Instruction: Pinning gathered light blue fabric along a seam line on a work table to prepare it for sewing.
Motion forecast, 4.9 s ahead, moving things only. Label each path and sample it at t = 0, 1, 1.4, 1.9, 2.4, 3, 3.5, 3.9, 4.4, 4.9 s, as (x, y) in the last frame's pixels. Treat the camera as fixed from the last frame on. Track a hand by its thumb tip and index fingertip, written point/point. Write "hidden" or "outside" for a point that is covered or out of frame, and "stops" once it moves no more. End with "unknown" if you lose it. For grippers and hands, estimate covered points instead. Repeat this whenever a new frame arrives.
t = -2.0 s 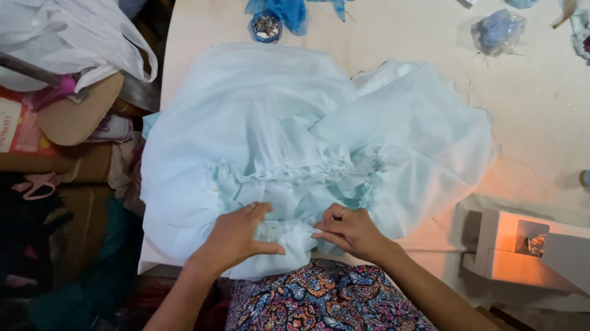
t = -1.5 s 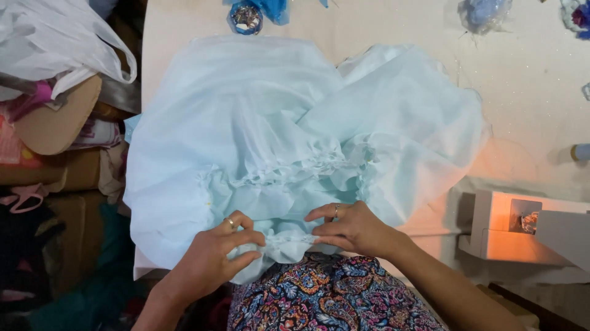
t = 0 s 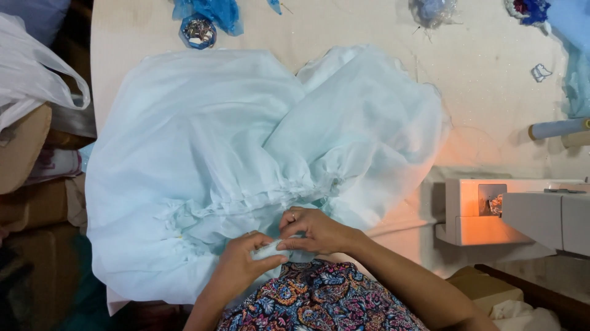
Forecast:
light blue gathered fabric: (254, 170) (239, 172) (247, 173) (249, 172) (255, 171) (256, 171) (254, 172) (252, 171) (252, 172) (259, 175)
left hand: (286, 258)/(279, 248) (269, 247)/(267, 245) (272, 248)/(274, 247) (273, 247)/(271, 243) (269, 245)/(267, 247) (274, 251)/(269, 246) (270, 254)/(269, 255) (271, 251)/(267, 251) (272, 253)/(266, 253) (271, 268)/(269, 257)
right hand: (280, 249)/(279, 248) outside (275, 243)/(276, 238) (274, 236)/(275, 232) (273, 248)/(269, 246) (269, 235)/(269, 233) (268, 239)/(266, 238) (271, 250)/(265, 239) (274, 252)/(266, 250) (273, 264)/(261, 253)

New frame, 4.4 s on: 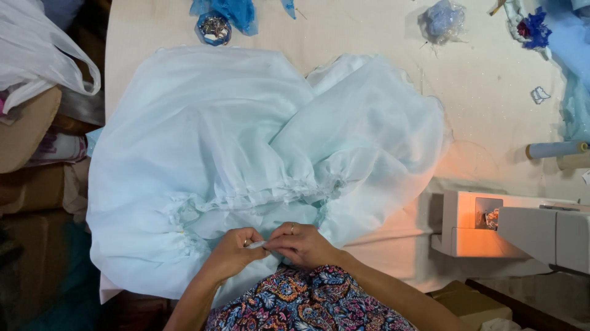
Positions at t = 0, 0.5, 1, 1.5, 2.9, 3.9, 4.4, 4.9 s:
light blue gathered fabric: (256, 168) (264, 171) (270, 167) (393, 157) (271, 145) (271, 145) (267, 148) (263, 152)
left hand: (270, 250)/(264, 250) (269, 264)/(268, 254) (165, 189)/(168, 187) outside (255, 217)/(243, 206) (248, 225)/(246, 224) (243, 225)/(240, 209) (238, 226)/(241, 218)
right hand: (272, 248)/(265, 246) (271, 260)/(261, 248) (299, 276)/(291, 270) outside (321, 197)/(326, 179) (313, 214)/(328, 188) (306, 203)/(305, 197) (243, 215)/(247, 212)

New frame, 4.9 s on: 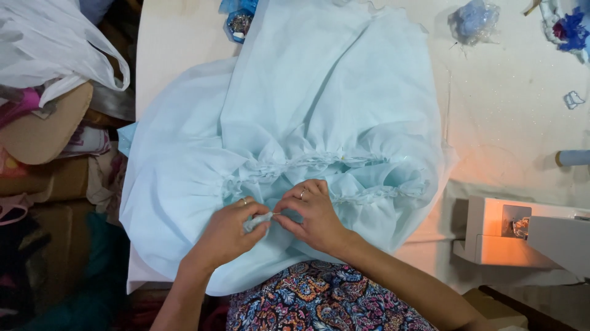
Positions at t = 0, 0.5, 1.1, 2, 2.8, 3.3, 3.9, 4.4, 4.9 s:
left hand: (266, 224)/(268, 216) (266, 228)/(268, 215) (269, 241)/(266, 213) (261, 229)/(258, 231) (259, 229)/(261, 223) (263, 226)/(257, 224) (261, 225)/(262, 225) (259, 230)/(259, 235) (258, 224)/(259, 220)
right hand: (273, 214)/(277, 211) (330, 184)/(326, 180) (277, 227)/(285, 224) (273, 227)/(288, 214) (272, 227)/(281, 226) (271, 219)/(279, 215) (271, 222)/(279, 208) (270, 234)/(279, 214) (268, 220)/(278, 216)

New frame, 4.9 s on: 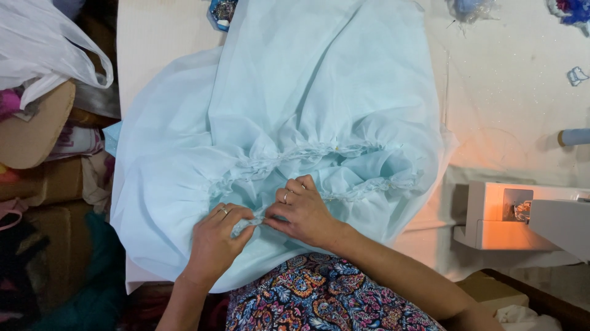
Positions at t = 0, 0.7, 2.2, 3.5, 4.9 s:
left hand: (251, 222)/(251, 218) (251, 223)/(255, 225) (249, 269)/(249, 247) (297, 229)/(275, 220) (267, 241)/(281, 223)
right hand: (260, 218)/(271, 214) (262, 226)/(271, 222) (301, 265)/(304, 251) (331, 235)/(328, 232) (324, 232)/(329, 231)

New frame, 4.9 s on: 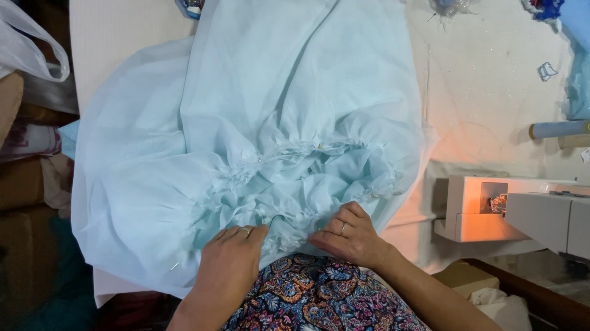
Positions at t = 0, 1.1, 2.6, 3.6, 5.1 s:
left hand: (249, 247)/(263, 228) (255, 256)/(249, 250) (245, 249)/(251, 244) (255, 268)/(252, 268) (271, 261)/(273, 261)
right hand: (308, 237)/(313, 235) (262, 252)/(263, 231) (270, 264)/(268, 268) (302, 254)/(295, 212) (337, 225)/(339, 205)

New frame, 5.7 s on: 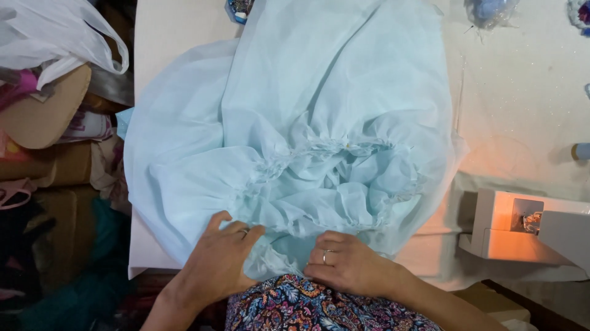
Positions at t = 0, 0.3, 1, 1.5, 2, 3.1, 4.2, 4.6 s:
left hand: (263, 283)/(264, 230) (253, 259)/(243, 224) (226, 246)/(217, 251) (300, 272)/(308, 235) (292, 262)/(292, 259) (281, 235)/(300, 221) (291, 258)/(290, 249) (292, 248)/(288, 257)
right hand: (304, 270)/(308, 269) (315, 260)/(316, 265) (320, 252)/(316, 254) (311, 250)/(311, 251) (343, 234)/(340, 202) (363, 231)/(365, 222) (371, 226)/(373, 216) (374, 226)/(372, 217)

